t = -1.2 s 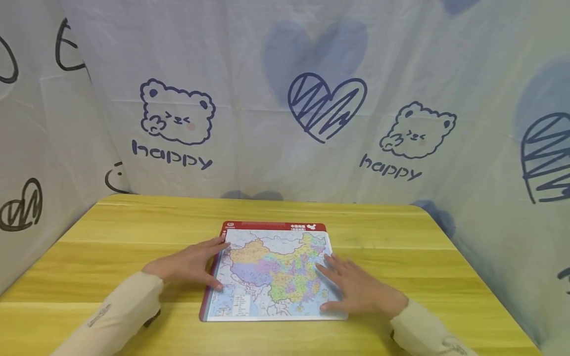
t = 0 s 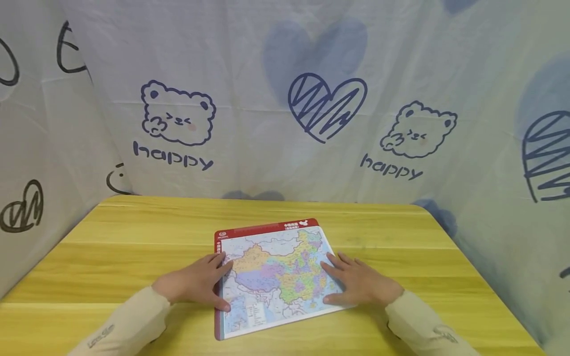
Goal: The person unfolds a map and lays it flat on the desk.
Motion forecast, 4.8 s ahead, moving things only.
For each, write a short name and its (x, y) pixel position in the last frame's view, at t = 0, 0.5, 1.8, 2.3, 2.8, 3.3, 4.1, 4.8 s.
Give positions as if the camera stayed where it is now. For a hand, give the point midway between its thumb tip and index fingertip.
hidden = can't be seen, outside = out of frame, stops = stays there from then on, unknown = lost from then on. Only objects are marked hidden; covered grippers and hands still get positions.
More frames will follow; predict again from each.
folding map of China with red border: (274, 273) (277, 274) (274, 276) (275, 277) (273, 277) (278, 277) (285, 278) (287, 274)
left hand: (234, 280) (234, 286) (229, 254) (228, 257) (228, 264) (231, 274) (232, 293) (234, 312)

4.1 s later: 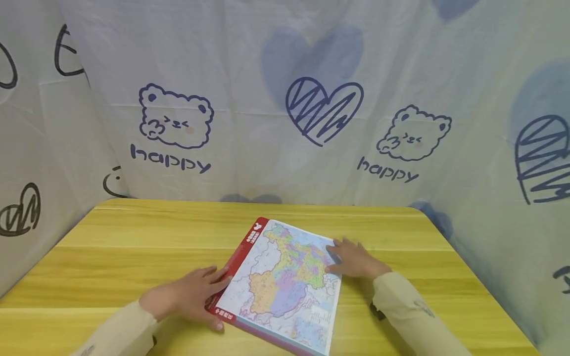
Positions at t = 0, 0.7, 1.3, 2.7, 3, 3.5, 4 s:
left hand: (230, 296) (231, 315) (232, 298) (234, 301) stops
right hand: (323, 254) (312, 239) (308, 239) (266, 308) (267, 311) (267, 315) (268, 325)

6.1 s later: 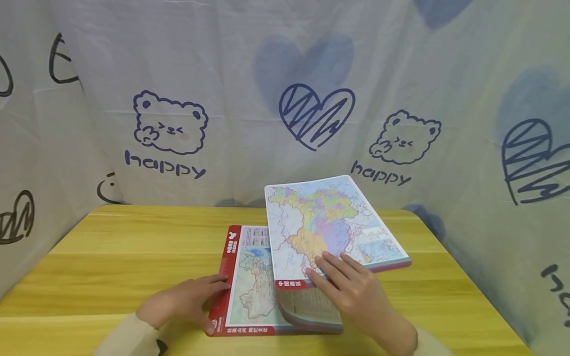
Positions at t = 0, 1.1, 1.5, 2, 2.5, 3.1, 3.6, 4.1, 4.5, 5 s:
folding map of China with red border: (305, 257) (305, 255) (307, 253) (306, 251) (309, 247) (310, 244) (311, 243) (311, 243) (312, 246) (313, 250)
left hand: (226, 302) (212, 298) (210, 298) (201, 297) (195, 297) (187, 293) (183, 290) (175, 287) (170, 284) (164, 282)
right hand: (312, 270) (325, 259) (335, 255) (349, 251) (361, 245) (369, 244) (379, 244) (387, 247) (393, 248) (397, 254)

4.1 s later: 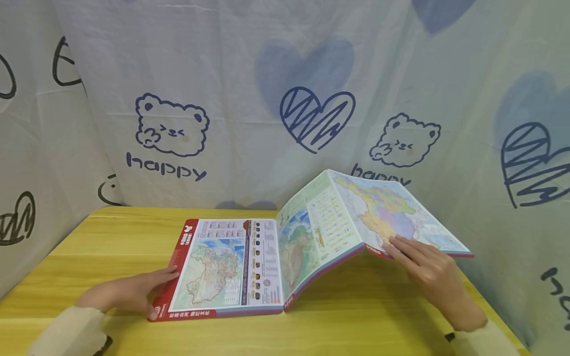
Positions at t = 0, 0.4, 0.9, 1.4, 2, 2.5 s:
left hand: (175, 289) (171, 286) (165, 283) (162, 280) (161, 281) (158, 283)
right hand: (387, 249) (393, 250) (398, 256) (398, 267) (398, 281) unknown

